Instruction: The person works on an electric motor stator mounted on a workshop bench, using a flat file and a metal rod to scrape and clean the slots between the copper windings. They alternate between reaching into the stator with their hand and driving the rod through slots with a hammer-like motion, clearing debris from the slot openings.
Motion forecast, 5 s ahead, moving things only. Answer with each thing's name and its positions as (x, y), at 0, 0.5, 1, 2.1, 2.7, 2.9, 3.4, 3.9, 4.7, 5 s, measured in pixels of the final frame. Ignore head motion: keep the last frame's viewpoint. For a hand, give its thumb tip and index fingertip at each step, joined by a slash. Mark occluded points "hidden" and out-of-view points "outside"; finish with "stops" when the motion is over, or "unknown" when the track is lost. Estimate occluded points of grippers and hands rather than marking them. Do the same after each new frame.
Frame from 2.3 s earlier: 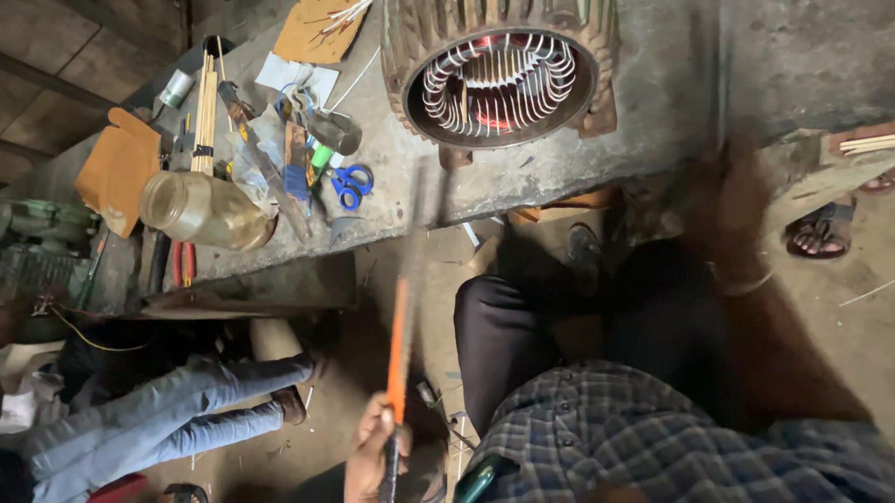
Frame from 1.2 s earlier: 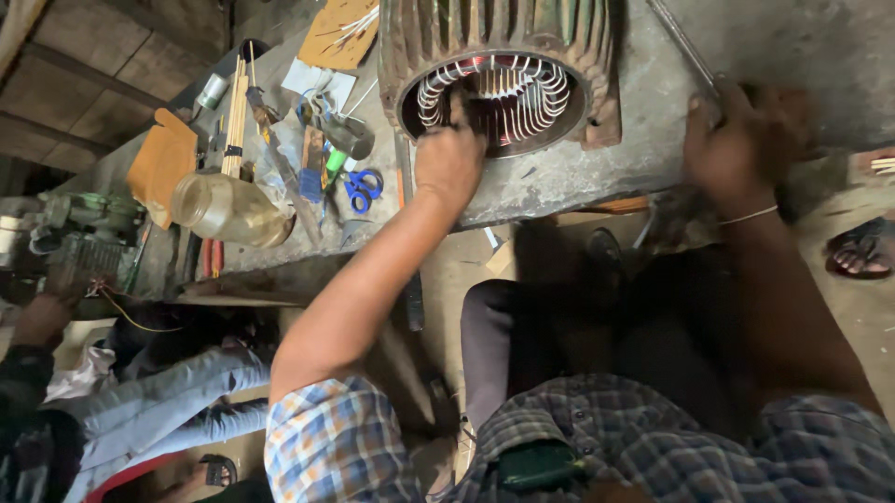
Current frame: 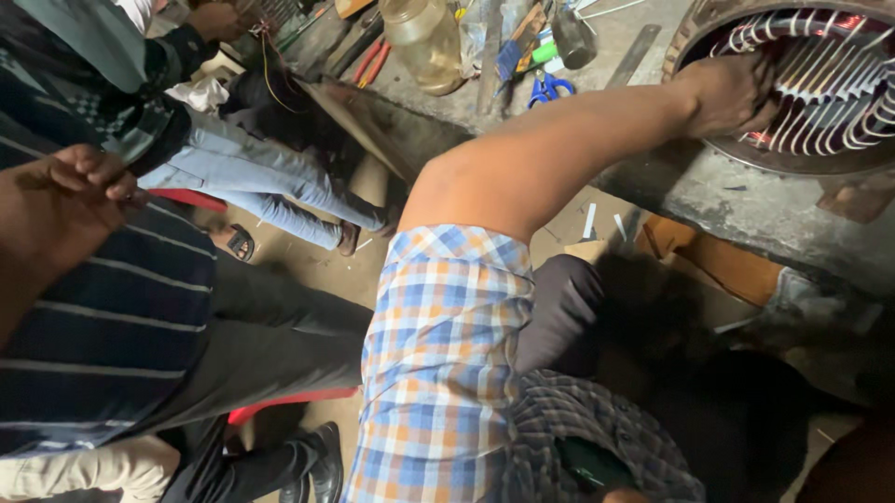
orange flat blade with taped handle: (617, 87) (617, 87) (617, 87) (617, 87) (574, 166) (559, 164) (573, 259) (625, 233) (695, 190) (691, 187)
steel rod: hidden hidden outside outside outside outside (862, 345) (816, 318) (856, 320) (886, 309)
left hand: (744, 120)/(792, 92) (781, 109)/(818, 80) (836, 90)/(839, 88) (820, 296)/(882, 274) (545, 202)/(546, 206) (538, 214)/(535, 226) (513, 321)/(515, 320) (538, 285)/(545, 294) (644, 205)/(650, 226) (638, 202)/(645, 219)

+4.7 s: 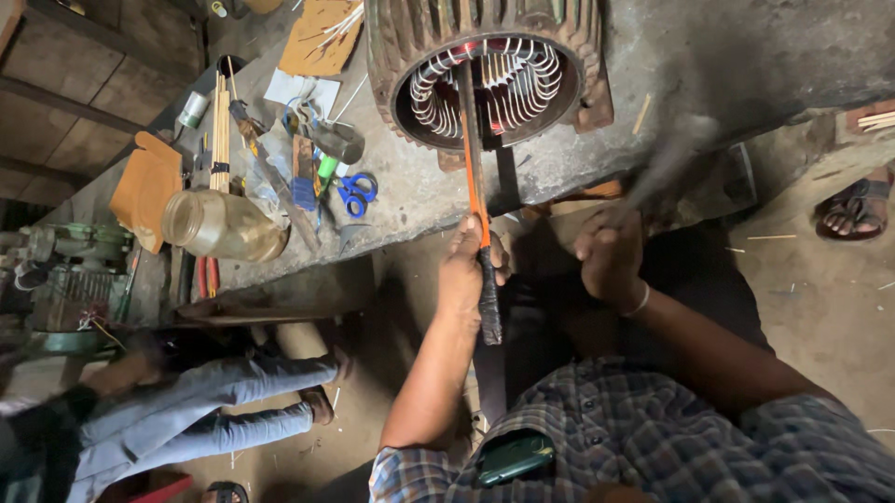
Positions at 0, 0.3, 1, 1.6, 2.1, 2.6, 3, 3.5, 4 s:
orange flat blade with taped handle: (477, 198) (473, 199) (486, 193) (484, 205) (482, 221) (494, 215) (488, 211) (486, 208) (487, 203)
steel rod: (654, 179) (656, 164) (561, 167) (550, 177) (566, 196) (582, 184) (584, 185) (592, 180) (601, 175)
left hand: (471, 219)/(488, 229) (465, 220)/(479, 227) (474, 208)/(489, 215) (465, 229)/(477, 230) (468, 243)/(481, 232) (507, 255)/(512, 244) (497, 252)/(501, 246) (492, 242)/(499, 243) (486, 229)/(497, 232)
right hand: (596, 234)/(583, 243) (603, 231)/(589, 213) (559, 217)/(557, 220) (565, 228)/(571, 234) (577, 239)/(575, 236) (582, 243)/(576, 252) (581, 243)/(574, 254) (581, 238)/(576, 248) (554, 221)/(548, 229)

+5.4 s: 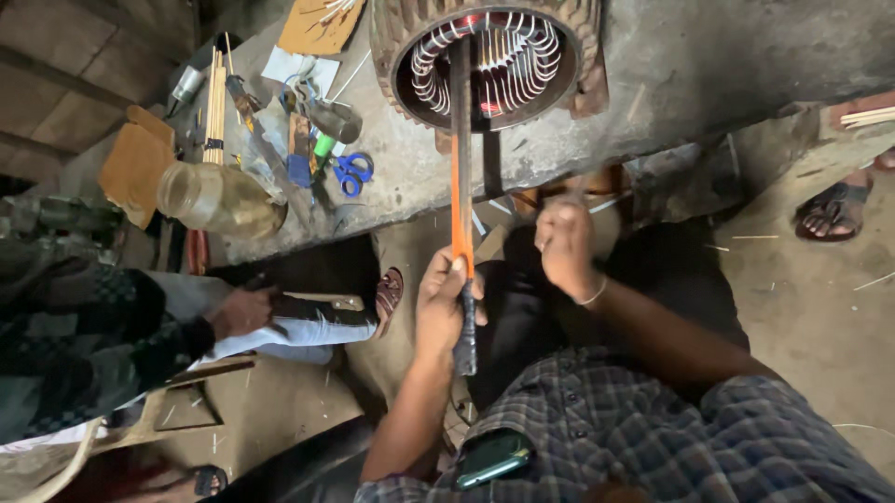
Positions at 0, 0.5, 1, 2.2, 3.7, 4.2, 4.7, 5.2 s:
orange flat blade with taped handle: (461, 207) (470, 214) (457, 210) (463, 216) (439, 264) (379, 274) (400, 235) (401, 237)
steel rod: (576, 182) (545, 169) (662, 196) (544, 155) (711, 81) (691, 65) stops
small wooden stick: (636, 102) (636, 102) (636, 102) (636, 102) (636, 102) (557, 104) (472, 107) (460, 70)
left hand: (458, 261)/(470, 254) (459, 290)/(475, 283) (449, 271)/(466, 261) (461, 281)/(476, 275) (413, 343)/(426, 334) (378, 340)/(387, 330) (406, 273)/(410, 278) (408, 278)/(413, 281)
right hand: (560, 208)/(541, 220) (552, 224)/(548, 241) (560, 206)/(553, 209) (556, 211)/(557, 226) (679, 167)/(691, 140) (614, 159)/(626, 111) (491, 114)/(486, 99) (462, 87)/(463, 76)

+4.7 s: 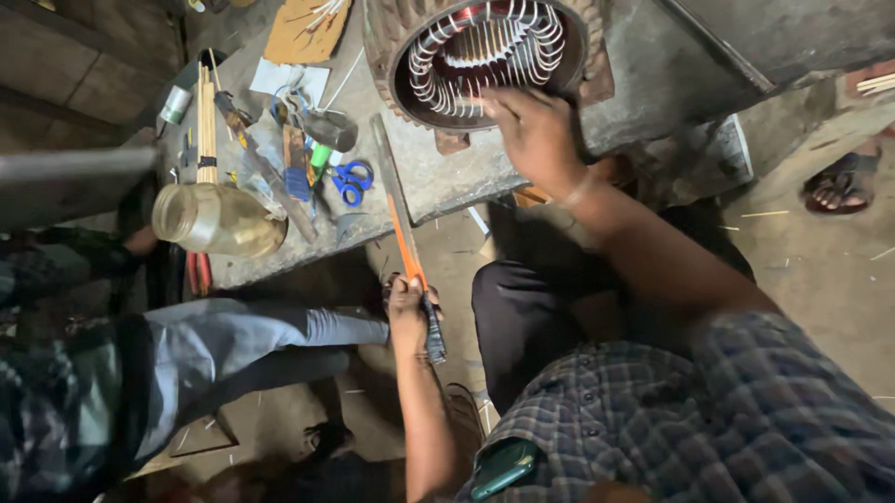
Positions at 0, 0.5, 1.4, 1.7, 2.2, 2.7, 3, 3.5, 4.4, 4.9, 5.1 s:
orange flat blade with taped handle: (406, 240) (406, 243) (406, 238) (412, 242) (419, 258) (442, 260) (483, 269) (481, 242) (489, 238) (491, 226) (489, 225)
small wooden stick: (475, 102) (458, 65) (449, 64) hidden hidden hidden hidden (444, 59) (449, 49) hidden hidden
left hand: (414, 279)/(419, 284) (417, 284)/(422, 287) (415, 281)/(422, 283) (423, 285)/(429, 285) (436, 323)/(447, 317) (451, 360)/(458, 344) (481, 353)/(484, 329) (491, 324)/(494, 296) (495, 308)/(498, 274) (500, 293)/(506, 262) (496, 295)/(503, 264)
right hand: (495, 108)/(489, 93) (462, 83)/(461, 71) (465, 95)/(453, 76) (475, 98)/(465, 73) unknown

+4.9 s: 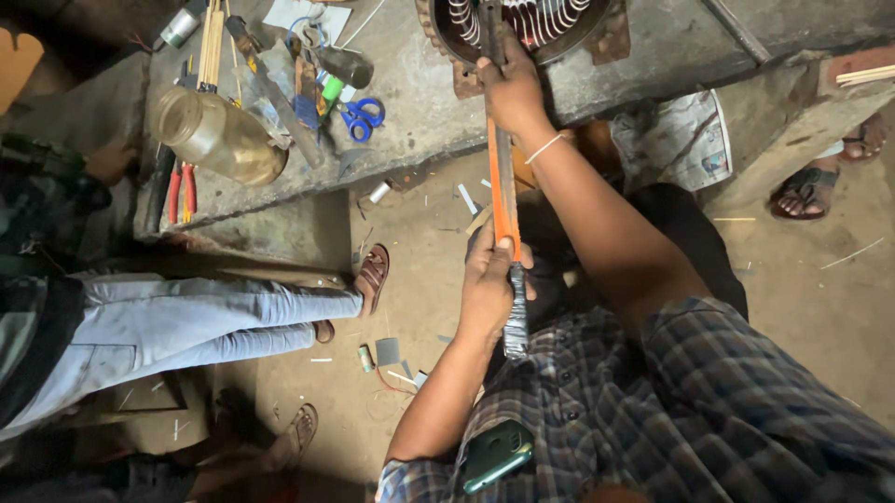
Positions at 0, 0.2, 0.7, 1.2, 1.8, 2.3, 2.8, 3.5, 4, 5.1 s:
orange flat blade with taped handle: (501, 179) (499, 177) (497, 179) (496, 166) (498, 163) (497, 167) (498, 167) (501, 161) stops
steel rod: (730, 24) (730, 24) (730, 24) (730, 24) (724, 5) (701, 146) (633, 215) (611, 254) (608, 257) (551, 363)
left hand: (505, 238)/(513, 212) (501, 240)/(510, 214) (494, 237)/(503, 209) (499, 232)/(507, 206) (502, 232)/(507, 201) (500, 232)/(507, 203) (501, 227)/(511, 200) (502, 225)/(514, 202) (505, 224)/(517, 201) (509, 217)/(524, 202)
right hand: (478, 60)/(492, 17) (477, 62)/(494, 16) (477, 59)/(497, 15) (549, 51)/(572, 17) (732, 19)/(742, 7) (681, 203)/(668, 220) (624, 258)/(620, 260) (608, 285)/(606, 276) (608, 286)/(607, 283) (575, 341)/(571, 327)

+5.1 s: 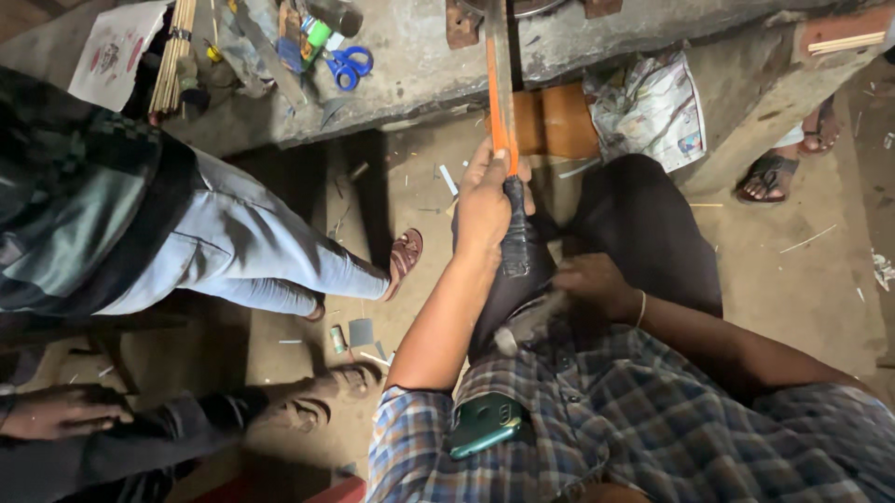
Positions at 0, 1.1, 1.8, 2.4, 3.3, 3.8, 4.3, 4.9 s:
steel rod: (537, 317) (545, 297) (552, 292) (556, 312) (537, 286) (565, 328) (538, 283) (553, 246)
left hand: (503, 151)/(518, 137) (513, 171)/(520, 146) (506, 170)/(517, 152) (515, 158)/(523, 152) (520, 154)/(528, 156) (523, 151)/(529, 152) (519, 147)/(528, 144) (513, 147)/(523, 139)
right hand: (561, 297)/(557, 282) (565, 295)/(565, 275) (565, 290)/(569, 274) (568, 299)/(570, 284) (564, 299)/(572, 285) (567, 317)/(575, 294) (561, 292)/(568, 281) (576, 280)/(579, 269)

